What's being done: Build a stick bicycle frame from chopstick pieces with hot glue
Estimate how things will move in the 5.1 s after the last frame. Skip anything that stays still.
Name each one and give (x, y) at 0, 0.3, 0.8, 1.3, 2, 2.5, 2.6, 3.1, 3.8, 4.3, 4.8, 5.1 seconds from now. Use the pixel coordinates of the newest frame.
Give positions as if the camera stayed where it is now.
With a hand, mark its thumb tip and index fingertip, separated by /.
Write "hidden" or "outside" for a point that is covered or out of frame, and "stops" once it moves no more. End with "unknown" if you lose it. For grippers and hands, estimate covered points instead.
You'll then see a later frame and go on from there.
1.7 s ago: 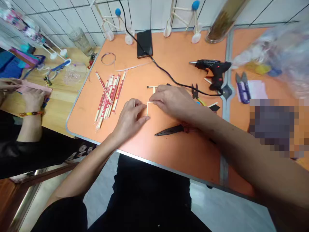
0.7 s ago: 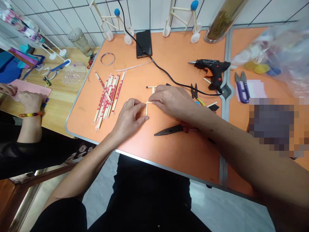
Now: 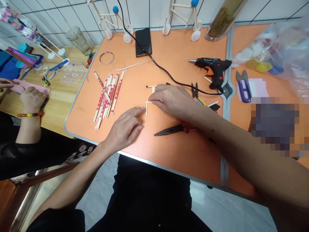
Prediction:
short thin wooden stick: (147, 109) (147, 109) (147, 109) (147, 109) (147, 109) (147, 109) (147, 109) (147, 109) (147, 109) (147, 109) (145, 113) (138, 121)
left hand: (141, 127)/(140, 128) (143, 127)/(145, 128) (143, 126)/(145, 127) (134, 118)/(131, 123) (132, 113)/(124, 122) (132, 116)/(134, 119) (135, 118)/(139, 120) (133, 121)/(139, 117) (140, 128)/(137, 125) (132, 120)/(131, 130) (128, 117)/(128, 125) (141, 123)/(141, 124)
right hand: (154, 99)/(150, 102) (153, 100)/(150, 102) (154, 99)/(150, 103) (195, 51)/(180, 53) (172, 81)/(161, 82) (143, 111)/(142, 111) (139, 117)/(141, 117) (151, 115)/(145, 120) (167, 83)/(161, 82) (153, 104)/(149, 105) (147, 113)/(149, 115) (145, 118)/(144, 120)

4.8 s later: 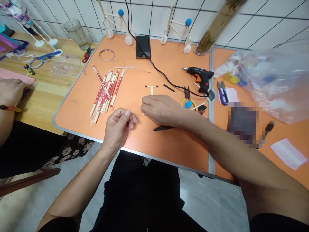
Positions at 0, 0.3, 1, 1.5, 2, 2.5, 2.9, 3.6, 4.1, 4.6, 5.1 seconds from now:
short thin wooden stick: (144, 110) (138, 116) (138, 114) (124, 110) (125, 110) (126, 110) hidden hidden (141, 98) stops
longer wooden chopstick piece: (198, 106) (198, 106) (198, 106) (198, 106) (198, 106) (197, 105) (170, 105) (159, 117) (151, 112) (149, 113) (150, 117)
left hand: (133, 109)/(130, 119) (143, 118)/(142, 119) (134, 114)/(129, 118) (118, 109)/(118, 112) (122, 105)/(118, 110) (121, 105)/(117, 107) (160, 109)/(156, 104) (154, 107)/(151, 110) (143, 98)/(139, 104) (143, 98)/(138, 104) (150, 109)/(142, 107)
right hand: (147, 110)/(147, 113) (146, 114)/(144, 116) (168, 110)/(161, 110) (207, 98)/(198, 100) (205, 103)/(201, 108) (206, 104)/(202, 109) (175, 114)/(175, 117) (163, 119)/(164, 125) (174, 104)/(170, 109) (171, 107)/(171, 110) (173, 110)/(171, 112)

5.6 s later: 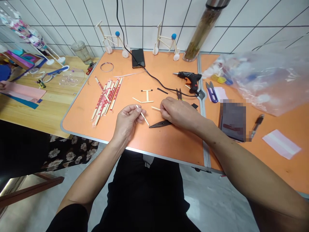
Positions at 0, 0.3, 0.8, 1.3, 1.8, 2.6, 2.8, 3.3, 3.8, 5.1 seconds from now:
wooden chopstick piece: (157, 109) (147, 111) (147, 113) (145, 113) (143, 112) (145, 112) (146, 112) (147, 114) (151, 113) (139, 103)
longer wooden chopstick piece: (143, 116) (147, 116) (148, 117) (148, 117) (146, 117) (145, 114) (146, 114) (146, 116) (152, 114) (140, 102)
red-handled long-nose pliers: (168, 122) (168, 122) (168, 122) (168, 122) (168, 122) (168, 122) (168, 122) (168, 122) (168, 122) (188, 106)
left hand: (145, 108)/(141, 108) (147, 108)/(145, 111) (149, 108)/(146, 109) (148, 107)/(144, 109) (147, 107)/(140, 103) (149, 112)/(145, 106) (147, 114)/(145, 108) (145, 117)/(150, 118) (150, 118)/(145, 122) (141, 111)/(138, 113)
right hand: (164, 110)/(163, 113) (150, 115)/(153, 118) (150, 116)/(151, 118) (148, 115)/(149, 120) (143, 117)/(148, 122) (148, 117)/(150, 123) (150, 116)/(153, 121) (153, 116)/(157, 121) (161, 109)/(158, 108) (179, 114)/(177, 121)

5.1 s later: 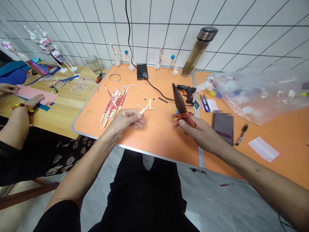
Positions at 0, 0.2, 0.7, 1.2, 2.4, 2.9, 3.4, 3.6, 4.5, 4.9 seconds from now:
wooden chopstick piece: (144, 110) (149, 108) (150, 109) (152, 111) (151, 112) (152, 113) (152, 113) (152, 113) (152, 118) (151, 122)
longer wooden chopstick piece: (145, 108) (151, 106) (152, 107) (154, 109) (153, 111) (154, 112) (154, 112) (154, 112) (151, 117) (150, 121)
red-handled long-nose pliers: (184, 113) (172, 113) (164, 114) (161, 115) (161, 117) (161, 118) (162, 118) (162, 118) (187, 134) (180, 134)
left hand: (147, 115)/(143, 118) (152, 114)/(148, 117) (155, 113)/(150, 117) (154, 115)/(152, 119) (154, 117)/(152, 122) (154, 117)/(152, 123) (154, 117)/(153, 122) (155, 117)/(153, 122) (157, 121)/(153, 124) (155, 124)/(151, 127)
right hand: (177, 120)/(175, 126) (169, 119)/(162, 122) (163, 121)/(158, 117) (161, 123)/(156, 116) (161, 123)/(159, 124) (160, 124)/(161, 126) (160, 124)/(164, 127) (160, 124)/(165, 127) (185, 141)/(192, 145) (179, 139)/(183, 134)

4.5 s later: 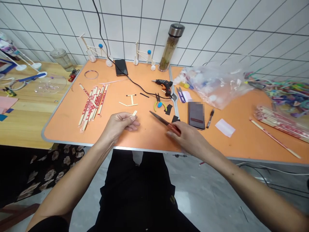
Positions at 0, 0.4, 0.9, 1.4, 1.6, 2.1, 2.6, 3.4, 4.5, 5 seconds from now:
wooden chopstick piece: (135, 114) (134, 118) (133, 117) (136, 115) (143, 110) (145, 112) (140, 113) stops
longer wooden chopstick piece: (134, 113) (133, 117) (132, 117) (136, 115) (142, 111) (144, 112) (138, 116) (130, 112) (131, 116) (131, 116)
red-handled long-nose pliers: (169, 125) (163, 127) (163, 130) (164, 134) stops
left hand: (140, 116)/(137, 120) (138, 119)/(135, 124) (138, 119)/(137, 124) (140, 115)/(139, 120) (125, 106)/(128, 104) (128, 105)/(128, 106) (140, 117)/(136, 113) (129, 116)/(129, 113) (131, 120)/(131, 114) (131, 119)/(132, 115)
right hand: (168, 132)/(174, 134) (163, 131)/(165, 126) (135, 117)/(136, 120) (134, 113)/(139, 114) (139, 107)/(145, 108) (140, 107)/(145, 108) (134, 113)/(140, 111) (148, 121)/(150, 116) (152, 114)/(148, 114) (145, 114)/(143, 115)

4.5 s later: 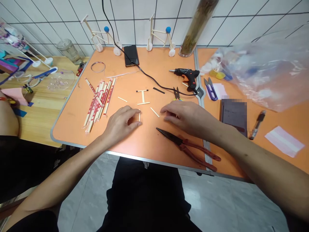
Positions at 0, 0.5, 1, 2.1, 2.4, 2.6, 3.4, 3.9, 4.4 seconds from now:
left hand: (139, 122)/(140, 114) (140, 120)/(142, 114) (138, 102)/(143, 97) (140, 100)/(145, 94) (141, 101)/(145, 94) (140, 101)/(144, 94) (141, 119)/(146, 115) (139, 119)/(144, 117) (139, 117)/(142, 113)
right hand: (166, 116)/(161, 115) (158, 115)/(155, 115) (159, 105)/(153, 106) (158, 107)/(151, 107) (158, 107)/(151, 107) (159, 107)/(151, 106) (158, 113)/(152, 113) (156, 114)/(151, 114) (153, 115)/(148, 114)

